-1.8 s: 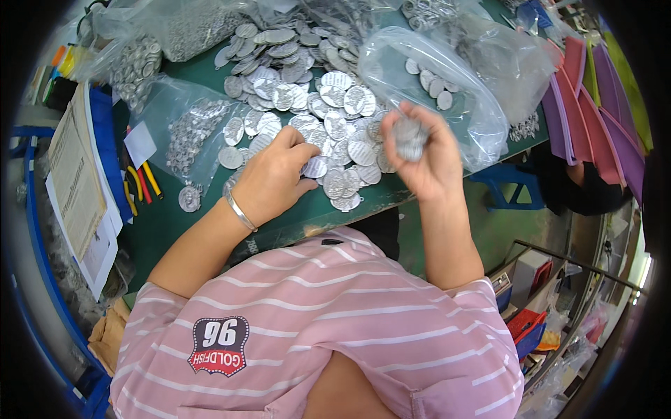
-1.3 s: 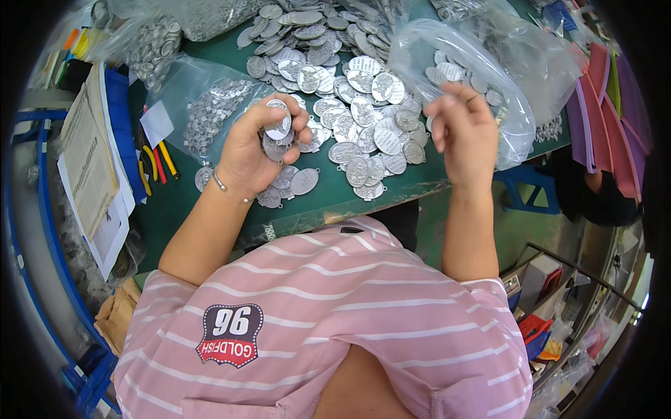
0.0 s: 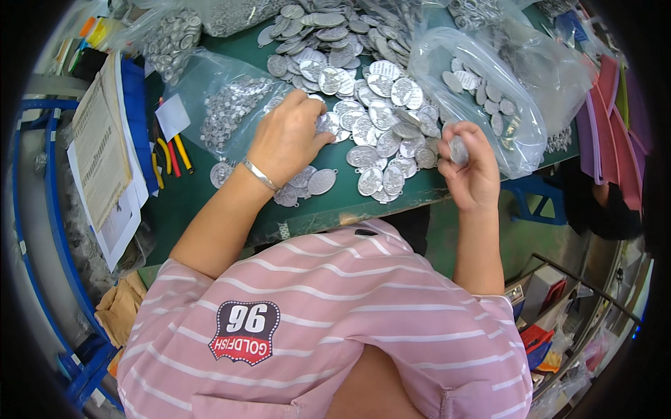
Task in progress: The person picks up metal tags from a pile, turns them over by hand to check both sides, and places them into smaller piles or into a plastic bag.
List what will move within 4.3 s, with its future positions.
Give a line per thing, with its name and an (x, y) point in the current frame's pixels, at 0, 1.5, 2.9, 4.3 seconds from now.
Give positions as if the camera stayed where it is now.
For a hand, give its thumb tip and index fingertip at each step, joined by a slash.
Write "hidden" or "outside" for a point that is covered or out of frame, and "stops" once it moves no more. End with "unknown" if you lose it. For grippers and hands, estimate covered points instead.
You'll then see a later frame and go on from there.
bunch of oval metal tags: (322, 122) (369, 115) (317, 130) (320, 128)
bunch of oval metal tags: (458, 151) (441, 151) (434, 152) (432, 154)
left hand: (326, 133)/(320, 112) (374, 123)/(370, 100) (335, 112)/(331, 108) (350, 140)/(350, 129)
right hand: (455, 143)/(450, 127) (434, 123)/(427, 121) (428, 125)/(419, 121) (426, 124)/(412, 135)

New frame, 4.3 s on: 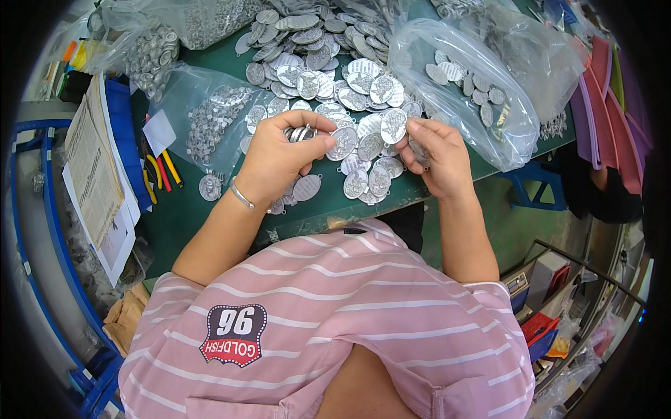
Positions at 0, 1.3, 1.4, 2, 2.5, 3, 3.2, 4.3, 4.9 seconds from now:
bunch of oval metal tags: (301, 135) (343, 131) (344, 131) (303, 127) (301, 130) (304, 136) (312, 138) (300, 138) (296, 140)
bunch of oval metal tags: (418, 152) (402, 131) (392, 137) (387, 135) (376, 139) (401, 130) (380, 141) (393, 137) (393, 144)
left hand: (332, 144)/(331, 133) (346, 147)/(341, 118) (346, 148)/(342, 119) (331, 134)/(322, 130) (331, 134)/(324, 128) (328, 125)/(320, 121) (336, 136)/(330, 131) (323, 129)/(319, 124) (317, 127)/(314, 121)
right hand: (410, 121)/(397, 134) (380, 134)/(380, 111) (373, 138)/(373, 110) (368, 127)/(374, 120) (360, 140)/(372, 126) (398, 112)/(391, 97) (362, 115)/(357, 120) (375, 120)/(373, 114) (387, 116)/(372, 115)

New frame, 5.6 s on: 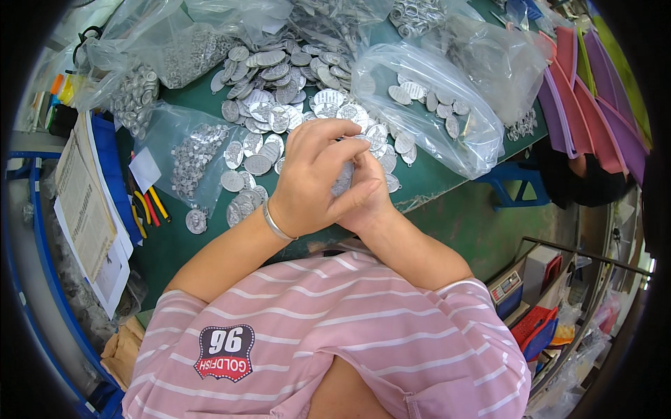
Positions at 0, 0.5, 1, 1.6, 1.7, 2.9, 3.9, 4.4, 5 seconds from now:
bunch of oval metal tags: (343, 176) (431, 90) hidden hidden hidden hidden hidden hidden hidden
bunch of oval metal tags: hidden hidden (390, 148) (352, 148) (349, 150) (377, 166) (378, 185) hidden hidden
bunch of oval metal tags: hidden hidden (306, 157) (310, 149) (309, 150) (296, 175) (325, 196) (321, 191) (328, 192)
left hand: (367, 180)/(363, 143) (272, 132)/(274, 122) (305, 161)/(299, 145) (307, 162)/(307, 141) (304, 161)/(301, 145) (295, 185)/(293, 166) (327, 216)/(325, 186) (321, 205)/(314, 164) (324, 206)/(325, 181)
right hand: (354, 136)/(329, 137) (455, 81)/(447, 71) (382, 154)/(386, 134) (346, 160)/(354, 135) (348, 154)/(355, 139) (366, 171)/(370, 158) (366, 193)/(368, 176) (387, 184)/(385, 151) (392, 178)/(409, 169)

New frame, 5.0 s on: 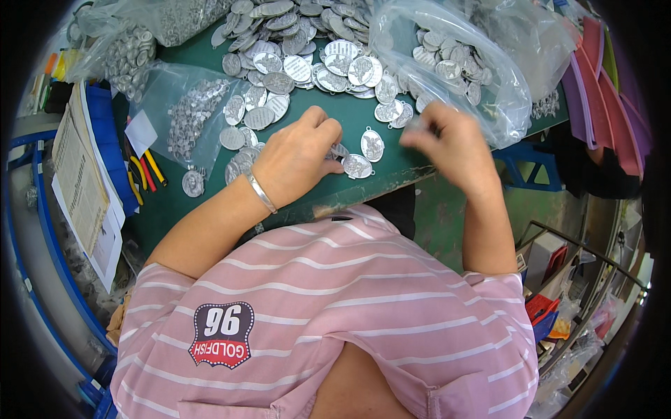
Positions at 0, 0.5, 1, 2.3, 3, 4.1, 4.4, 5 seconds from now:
bunch of oval metal tags: hidden (372, 140) (358, 170) hidden hidden hidden hidden hidden
bunch of oval metal tags: hidden hidden hidden hidden (298, 124) (305, 119) (294, 118) (245, 110)
bunch of oval metal tags: hidden hidden hidden hidden hidden (358, 118) (347, 124) (376, 121)
left hand: (332, 167)/(334, 139) (330, 164)/(328, 137) (320, 171)/(319, 142) (391, 106)/(402, 68) (304, 132)/(318, 108) (311, 140)/(303, 103) (304, 135)/(300, 100) (274, 122)/(275, 102)
right hand: (409, 140)/(428, 132) (373, 151)/(386, 129) (353, 180)/(357, 155) (376, 126)/(400, 79) (399, 114)/(397, 98) (350, 131)/(359, 109) (342, 137)/(341, 105) (347, 139)/(349, 104)

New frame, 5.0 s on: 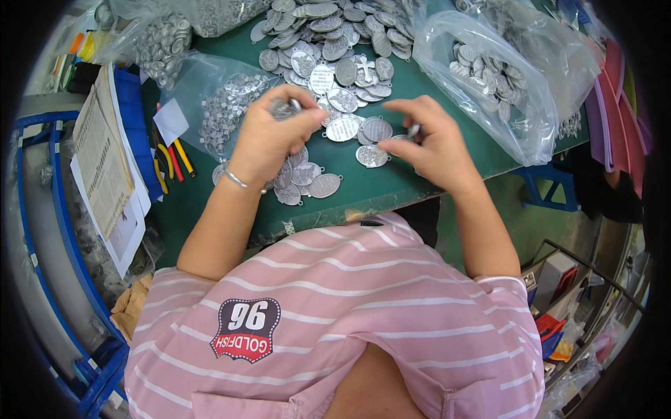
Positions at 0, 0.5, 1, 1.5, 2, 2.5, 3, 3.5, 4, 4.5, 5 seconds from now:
bunch of oval metal tags: (285, 109) (314, 121) (368, 154) (386, 159) (365, 160) (492, 76) hidden hidden hidden hidden hidden
bunch of oval metal tags: (413, 132) (459, 124) (406, 150) (412, 166) (398, 149) (402, 143) (499, 75) hidden hidden hidden hidden
bunch of oval metal tags: hidden hidden hidden hidden hidden hidden hidden (360, 141) (348, 148) (345, 125) (352, 126)
bunch of oval metal tags: hidden hidden hidden hidden hidden hidden hidden (404, 148) (381, 147) (381, 150) (390, 156)
left hand: (315, 124)/(315, 104) (335, 136)/(331, 117) (359, 158)/(367, 137) (378, 167)/(388, 145) (373, 172)/(369, 156) (510, 61)/(507, 59) (351, 75)/(351, 62) (359, 155)/(359, 134) (350, 153)/(346, 134) (351, 137)/(352, 110) (349, 140)/(354, 114)
right hand: (384, 147)/(388, 112) (458, 107)/(449, 109) (406, 155)/(410, 134) (408, 182)/(412, 153) (406, 161)/(408, 145) (408, 157)/(409, 143) (493, 75)/(505, 57) (409, 156)/(415, 147) (384, 148)/(388, 141) (375, 165)/(380, 135) (384, 164)/(385, 142)

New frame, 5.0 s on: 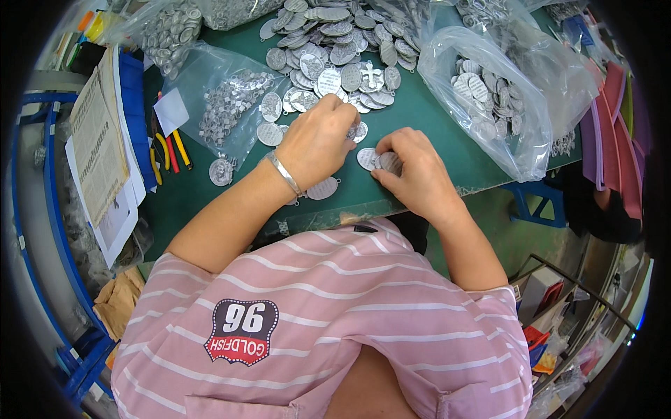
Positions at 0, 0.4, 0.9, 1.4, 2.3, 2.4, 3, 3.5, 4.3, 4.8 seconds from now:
small silver cross pendant: (370, 74) (370, 74) (370, 74) (370, 74) (406, 116) (408, 115) (448, 133) stops
bunch of oval metal tags: (388, 162) (392, 154) (400, 151) (514, 93) hidden hidden hidden hidden hidden hidden
bunch of oval metal tags: hidden hidden hidden hidden (344, 120) (339, 118) (322, 96) (339, 96) (370, 97) hidden
bunch of oval metal tags: hidden hidden hidden hidden hidden hidden (385, 134) (430, 127) (397, 125) (509, 91)
left hand: (348, 144)/(356, 119) (347, 144)/(353, 119) (358, 140)/(359, 119) (328, 101)/(322, 68) (341, 127)/(347, 119) (337, 125)/(342, 117) (302, 90)/(323, 81) (376, 131)/(372, 100) (381, 103)/(386, 80) (324, 85)/(327, 69)
right hand: (381, 170)/(384, 149) (381, 159)/(384, 145) (409, 120)/(386, 119) (506, 85)/(520, 79) (423, 109)/(414, 115) (427, 108)/(416, 116) (390, 153)/(393, 120) (437, 119)/(436, 110) (417, 96)/(392, 93) (522, 80)/(522, 72)

